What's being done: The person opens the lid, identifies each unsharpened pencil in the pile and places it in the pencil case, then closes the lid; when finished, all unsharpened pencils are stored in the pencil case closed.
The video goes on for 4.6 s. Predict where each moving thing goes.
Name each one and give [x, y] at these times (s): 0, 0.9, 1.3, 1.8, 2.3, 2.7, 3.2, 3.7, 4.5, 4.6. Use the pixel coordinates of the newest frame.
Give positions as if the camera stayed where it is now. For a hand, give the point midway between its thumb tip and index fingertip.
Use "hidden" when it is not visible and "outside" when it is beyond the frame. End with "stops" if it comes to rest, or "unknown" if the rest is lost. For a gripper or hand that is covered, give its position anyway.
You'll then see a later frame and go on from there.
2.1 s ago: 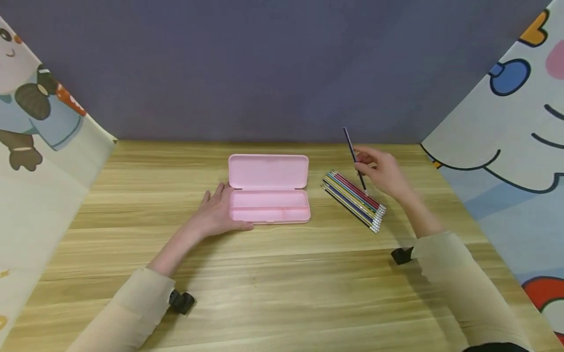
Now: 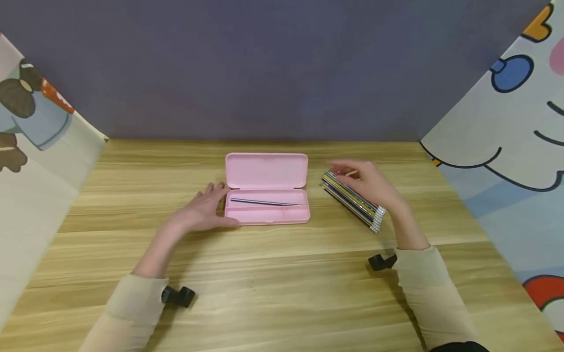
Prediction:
black striped pencil: hidden [355, 193] [355, 193] [356, 193] [357, 192] [357, 181] [298, 155] [271, 186] [268, 200] [268, 200]
right hand: [333, 172] [357, 188] [356, 190] [356, 190] [358, 188] [359, 178] [303, 160] [274, 188] [283, 195] [285, 194]

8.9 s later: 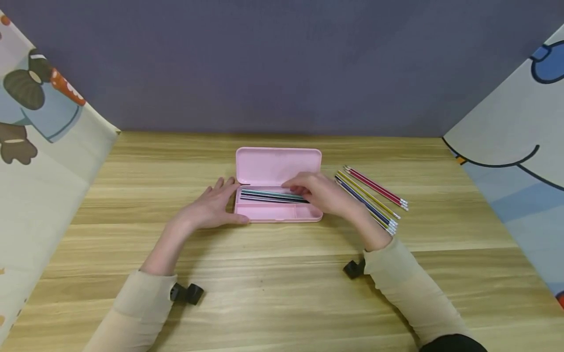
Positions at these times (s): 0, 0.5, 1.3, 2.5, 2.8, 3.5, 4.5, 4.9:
yellow pencil: [368, 195] [368, 195] [368, 195] [371, 196] [375, 186] [297, 159] [279, 198] [279, 198]
right hand: [294, 191] [313, 177] [370, 184] [370, 192] [377, 182] [302, 165] [306, 185] [361, 171]

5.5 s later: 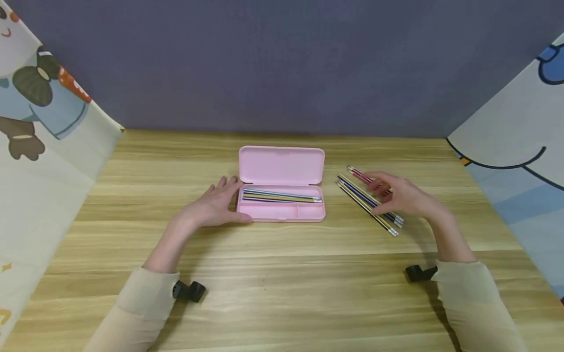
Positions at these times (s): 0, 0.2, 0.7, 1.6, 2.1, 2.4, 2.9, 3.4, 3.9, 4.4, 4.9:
yellow pencil: [370, 200] [370, 200] [370, 200] [376, 197] [383, 159] [349, 147] [281, 181] [281, 194] stops
right hand: [370, 194] [369, 197] [372, 201] [374, 196] [385, 164] [353, 157] [290, 187] [299, 192] [346, 172] [378, 184] [375, 197]

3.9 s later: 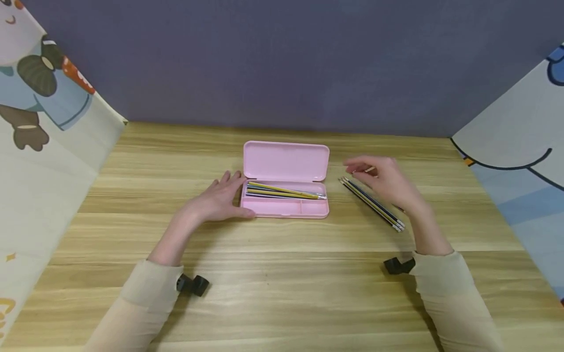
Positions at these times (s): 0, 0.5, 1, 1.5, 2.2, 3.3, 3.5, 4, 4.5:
blue striped pencil: [375, 202] [375, 202] [375, 202] [379, 199] [365, 174] [284, 196] stops
right hand: [351, 170] [383, 182] [378, 195] [378, 199] [368, 179] [305, 197] [313, 196] [331, 148] [322, 152]

